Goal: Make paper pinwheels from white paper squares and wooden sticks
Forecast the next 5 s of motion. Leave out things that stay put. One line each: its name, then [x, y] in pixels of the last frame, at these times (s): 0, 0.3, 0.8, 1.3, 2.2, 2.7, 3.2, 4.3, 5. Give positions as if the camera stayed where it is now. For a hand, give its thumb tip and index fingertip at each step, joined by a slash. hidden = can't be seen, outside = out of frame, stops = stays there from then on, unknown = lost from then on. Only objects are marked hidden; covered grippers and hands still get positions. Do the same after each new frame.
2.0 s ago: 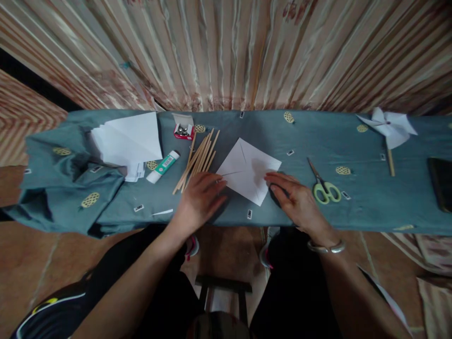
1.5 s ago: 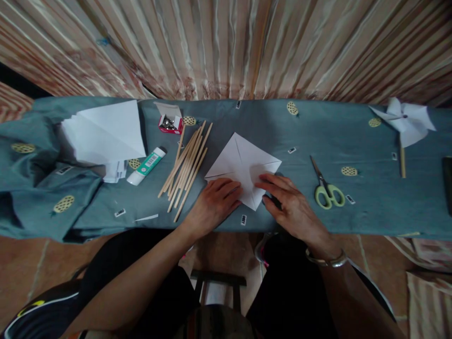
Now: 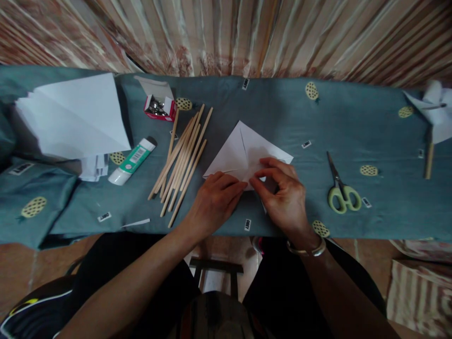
left hand: [243, 190]/[247, 187] [242, 190]/[246, 187] [242, 190]/[246, 187] [242, 191]/[246, 188] [241, 191]/[246, 188] [240, 191]/[244, 190] [229, 183]/[240, 181] [250, 210]/[249, 208] [249, 209]/[247, 209]
right hand: [255, 179]/[253, 178] [257, 178]/[253, 178] [257, 178]/[250, 177] [256, 178]/[248, 174] [252, 184]/[241, 172] [277, 159]/[273, 139] [283, 166]/[284, 158] [264, 195]/[243, 177] [259, 189]/[241, 176]

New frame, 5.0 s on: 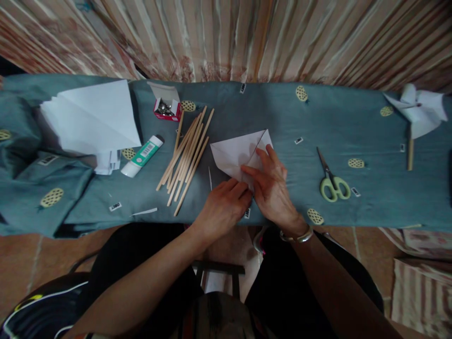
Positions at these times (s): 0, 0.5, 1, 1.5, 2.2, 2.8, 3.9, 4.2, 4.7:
white paper square for a pinwheel: [245, 161] [248, 163] [250, 165] [251, 170] [249, 171] [247, 168] stops
left hand: [248, 199]/[246, 199] [247, 200]/[246, 199] [242, 199]/[243, 198] [239, 201]/[237, 201] [244, 211]/[247, 205] stops
right hand: [257, 180]/[240, 169] [283, 165]/[278, 145] [288, 188]/[277, 168] [280, 195]/[270, 191] [261, 189]/[257, 188] [254, 181]/[251, 183] [254, 184]/[242, 179] [252, 191]/[238, 179] [249, 193]/[234, 179]

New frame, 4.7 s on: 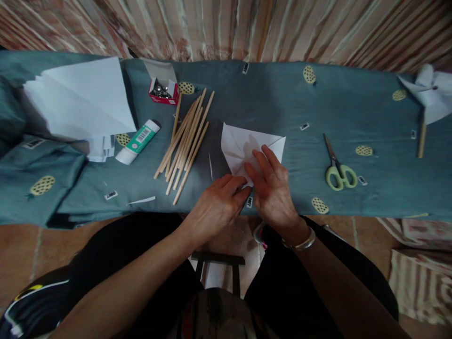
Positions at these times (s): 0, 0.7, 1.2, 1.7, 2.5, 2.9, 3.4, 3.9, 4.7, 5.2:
white paper square for a pinwheel: [251, 153] [251, 157] [255, 160] [260, 169] [256, 167] [262, 174] [263, 175] [261, 172] stops
left hand: [246, 197]/[249, 193] [245, 196]/[251, 189] [227, 182]/[238, 176] [217, 165]/[233, 157] [256, 200]/[254, 200] [250, 205]/[250, 204] [251, 208]/[252, 205] [251, 209]/[255, 203] [255, 211]/[264, 201] [255, 210]/[265, 202]
right hand: [251, 181]/[236, 167] [269, 146]/[265, 124] [285, 150]/[284, 142] [286, 173]/[288, 164] [297, 167]/[292, 163] [291, 191]/[281, 180] [278, 198]/[271, 197] [268, 184]/[263, 187] stops

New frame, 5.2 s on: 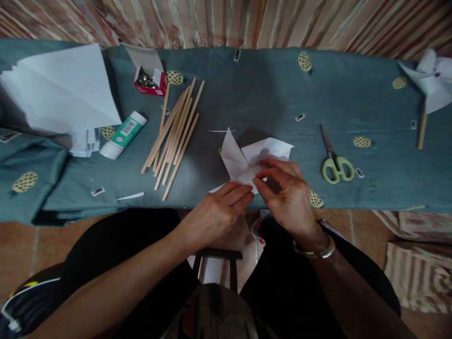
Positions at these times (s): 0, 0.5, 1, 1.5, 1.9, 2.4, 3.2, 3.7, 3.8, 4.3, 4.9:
white paper square for a pinwheel: [251, 166] [251, 166] [251, 165] [250, 164] [257, 167] [254, 161] [256, 161] [257, 159] stops
left hand: [246, 205]/[256, 196] [245, 205]/[255, 196] [246, 205]/[253, 197] [247, 204]/[252, 196] [245, 202]/[252, 194] [231, 179]/[239, 175] [254, 193]/[254, 187] [250, 191]/[248, 190] [250, 189]/[248, 189] [250, 188]/[248, 189] [250, 185]/[248, 187]
right hand: [257, 178]/[254, 178] [257, 179]/[249, 174] [256, 187]/[243, 171] [258, 190]/[243, 171] [289, 160]/[283, 133] [282, 153]/[283, 136] [298, 167]/[281, 158] [300, 170]/[280, 166] [300, 170]/[279, 166] [299, 174]/[280, 173] [286, 172]/[283, 165]

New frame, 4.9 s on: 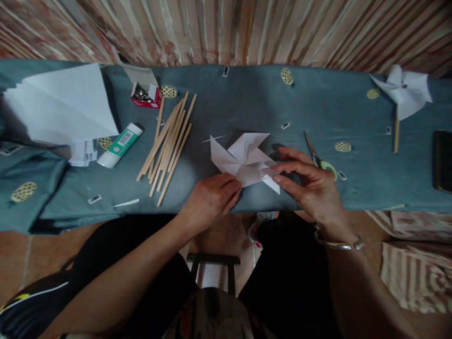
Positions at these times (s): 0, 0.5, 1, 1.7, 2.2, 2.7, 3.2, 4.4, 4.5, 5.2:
left hand: [240, 190]/[239, 191] [240, 193]/[239, 194] [241, 199]/[240, 199] [241, 199]/[241, 197] [242, 200]/[241, 198] [241, 199]/[242, 198] [241, 196]/[243, 194] [243, 196]/[246, 190] [235, 187]/[239, 180] [220, 176]/[222, 159]
right hand: [274, 177]/[270, 171] [275, 174]/[269, 172] [258, 170]/[250, 170] [250, 166]/[245, 167] [248, 166]/[244, 166] [248, 166]/[243, 166] [247, 167]/[245, 165] [257, 178]/[240, 170] stops

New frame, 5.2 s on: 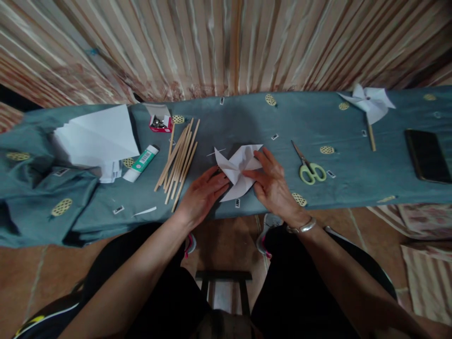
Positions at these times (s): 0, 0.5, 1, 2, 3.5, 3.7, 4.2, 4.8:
white paper square for a pinwheel: [239, 170] [242, 170] [246, 172] [239, 168] [247, 170] stops
left hand: [225, 180]/[225, 167] [238, 174]/[239, 159] [250, 179]/[246, 156] [247, 174]/[240, 165] [244, 176]/[237, 169] [245, 177]/[238, 171] stops
right hand: [258, 182]/[242, 174] [257, 181]/[241, 174] [260, 180]/[245, 173] [259, 185]/[242, 170] [255, 174]/[255, 174] [251, 176]/[255, 180] [248, 177]/[257, 186] [248, 179]/[252, 185]

